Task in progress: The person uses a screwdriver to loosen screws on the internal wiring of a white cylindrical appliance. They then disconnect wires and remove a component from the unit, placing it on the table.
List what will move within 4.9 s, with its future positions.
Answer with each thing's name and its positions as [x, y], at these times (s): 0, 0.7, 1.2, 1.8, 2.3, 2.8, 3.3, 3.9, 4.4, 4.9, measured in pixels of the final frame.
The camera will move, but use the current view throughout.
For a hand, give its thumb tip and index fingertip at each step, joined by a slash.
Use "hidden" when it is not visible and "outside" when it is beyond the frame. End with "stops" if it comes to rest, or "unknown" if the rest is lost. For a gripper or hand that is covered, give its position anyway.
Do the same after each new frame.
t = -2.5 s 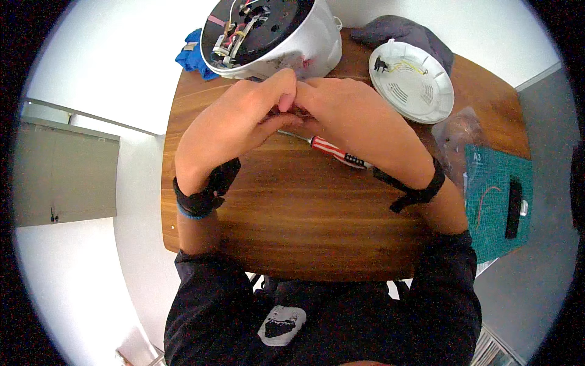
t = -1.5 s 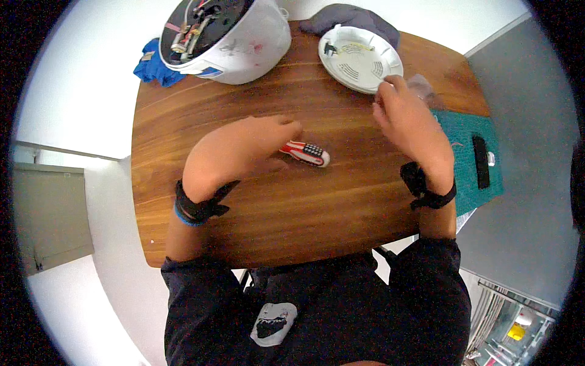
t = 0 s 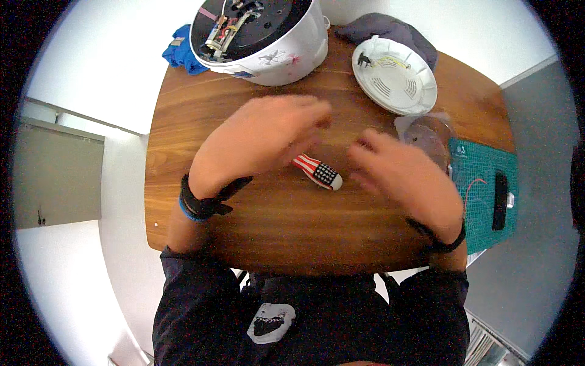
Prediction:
white rice cooker body: [260, 37] [272, 25] [270, 35] [272, 66] [284, 55] [278, 49] [273, 53] [251, 54] [255, 52] [267, 57]
stars-and-stripes screwdriver: [312, 168] [312, 168] [312, 168] [312, 168] [312, 168] [312, 168] [294, 151] [291, 156] [294, 157] [296, 156]
left hand: [314, 138]/[318, 121] [285, 87]/[307, 50] [299, 111]/[317, 71] [295, 167]/[313, 135] [216, 78]/[208, 36] [217, 81]/[223, 43] [223, 118]/[219, 84] [248, 109]/[238, 71] [249, 104]/[239, 74] [254, 111]/[247, 81]
right hand: [362, 177]/[361, 159] [344, 195]/[328, 174] [346, 89]/[368, 30] [354, 70]/[364, 16] [344, 65]/[365, 23] [336, 85]/[343, 61] [316, 163]/[320, 146] [314, 148]/[319, 145] stops

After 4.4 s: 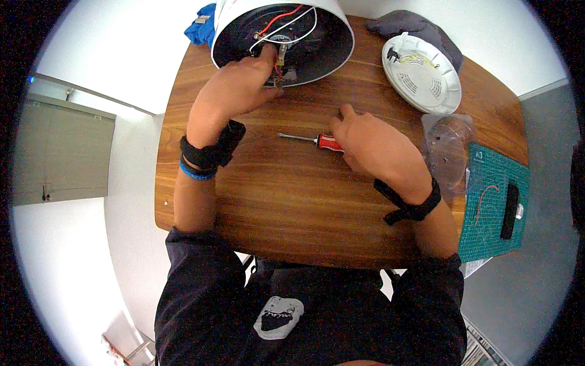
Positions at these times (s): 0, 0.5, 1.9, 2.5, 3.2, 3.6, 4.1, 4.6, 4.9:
white rice cooker body: [283, 37] [297, 43] [292, 34] [303, 35] [302, 38] [302, 37] [297, 30] [290, 18] [286, 17]
stars-and-stripes screwdriver: [330, 144] [332, 142] [345, 126] [357, 92] [345, 89] [338, 93] [338, 83] [340, 59] [332, 61]
left hand: [275, 88]/[267, 57] [280, 95]/[275, 64] [244, 44]/[235, 3] [264, 42]/[235, 27] [282, 43]/outside [255, 32]/outside [230, 31]/outside [242, 31]/[237, 13] [241, 44]/[230, 17]
right hand: [340, 138]/[345, 135] [341, 140]/[347, 137] [362, 138]/[358, 116] [354, 110]/[366, 95] [343, 109]/[356, 94] [339, 111]/[350, 96] [352, 106]/[356, 85] [363, 82]/[370, 66] [365, 83]/[371, 67]

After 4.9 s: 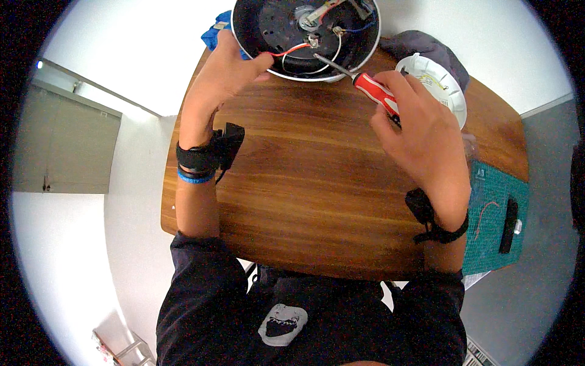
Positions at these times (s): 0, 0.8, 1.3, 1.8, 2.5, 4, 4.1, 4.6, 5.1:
white rice cooker body: [306, 32] [298, 38] [298, 39] [301, 42] [305, 44] stops
stars-and-stripes screwdriver: [370, 88] [368, 99] [381, 75] [379, 79] [381, 83] [369, 88] [366, 88] [379, 84] [367, 86]
left hand: [262, 55]/[252, 27] [284, 78]/[298, 37] [302, 71]/[301, 36] [304, 75]/[301, 46] [306, 73]/[301, 45] [310, 76]/[310, 45] stops
right hand: [381, 103]/[388, 88] [378, 111]/[382, 93] [393, 84]/[401, 64] [393, 90]/[398, 71] [392, 95]/[397, 76] [375, 107]/[382, 90] [373, 109]/[378, 93] [383, 96]/[404, 63] [380, 108]/[384, 91]

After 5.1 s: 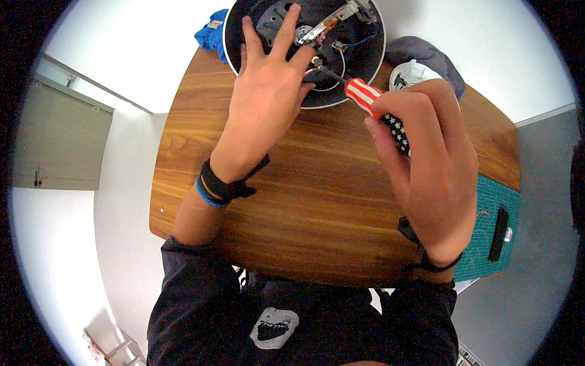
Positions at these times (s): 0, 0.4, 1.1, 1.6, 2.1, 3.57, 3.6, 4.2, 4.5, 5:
stars-and-stripes screwdriver: [367, 97] [351, 94] [374, 95] [359, 99] [372, 105] [351, 110] [351, 110] [358, 103] [359, 96] [357, 103]
left hand: [304, 82]/[306, 49] [300, 80]/[304, 47] [302, 80]/[304, 47] [304, 78]/[306, 45] [305, 79]/[307, 53] [301, 71]/[303, 54] stops
right hand: [378, 120]/[384, 104] [370, 140]/[359, 107] [394, 133]/[387, 112] [379, 150]/[365, 131] [371, 120]/[394, 88] [363, 170]/[353, 146] [363, 173]/[353, 152] [370, 156]/[364, 134] [371, 142]/[363, 113] [364, 155]/[360, 139]

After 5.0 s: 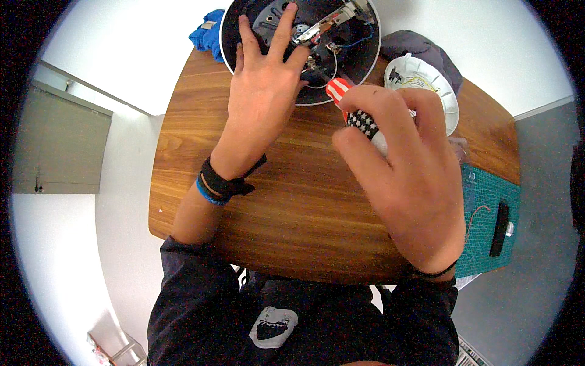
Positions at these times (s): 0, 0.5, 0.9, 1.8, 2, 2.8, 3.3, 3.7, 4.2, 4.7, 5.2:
right hand: [355, 150]/[350, 134] [356, 148]/[340, 131] [353, 152]/[330, 123] [372, 139]/[350, 113] [374, 147]/[350, 115] [372, 154]/[349, 126] [371, 142]/[351, 105] [362, 158]/[347, 135] [379, 143]/[357, 103] [369, 147]/[347, 120] [370, 146]/[348, 117]

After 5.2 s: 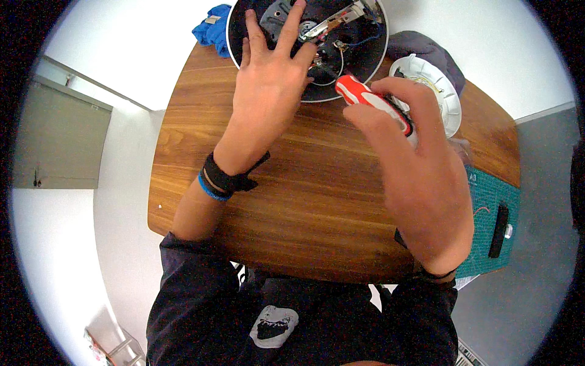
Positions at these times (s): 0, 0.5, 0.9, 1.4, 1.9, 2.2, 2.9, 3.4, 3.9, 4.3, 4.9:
white rice cooker body: [307, 43] [308, 43] [309, 42] [310, 42] [311, 42] [310, 42] [309, 41] [309, 42] [310, 42] [312, 45] [329, 51]
stars-and-stripes screwdriver: [360, 96] [357, 99] [359, 99] [355, 105] [359, 110] [358, 107] [355, 135] [319, 147] [316, 134] [319, 126] [319, 126]
left hand: [301, 65]/[304, 49] [304, 68]/[303, 48] [311, 74]/[309, 45] [320, 67]/[323, 54] [315, 66]/[320, 54] [314, 66]/[316, 55] [311, 66]/[314, 53] [306, 66]/[307, 53] [309, 72]/[307, 57] [294, 84]/[304, 64] [291, 107]/[307, 91]
right hand: [378, 145]/[358, 114] [375, 154]/[359, 129] [374, 150]/[363, 128] [371, 153]/[353, 128] [373, 168]/[366, 150] [375, 160]/[363, 140] [379, 172]/[365, 154] [350, 170]/[334, 156] [339, 151]/[330, 141] [324, 132]/[326, 119] [332, 126]/[330, 117]

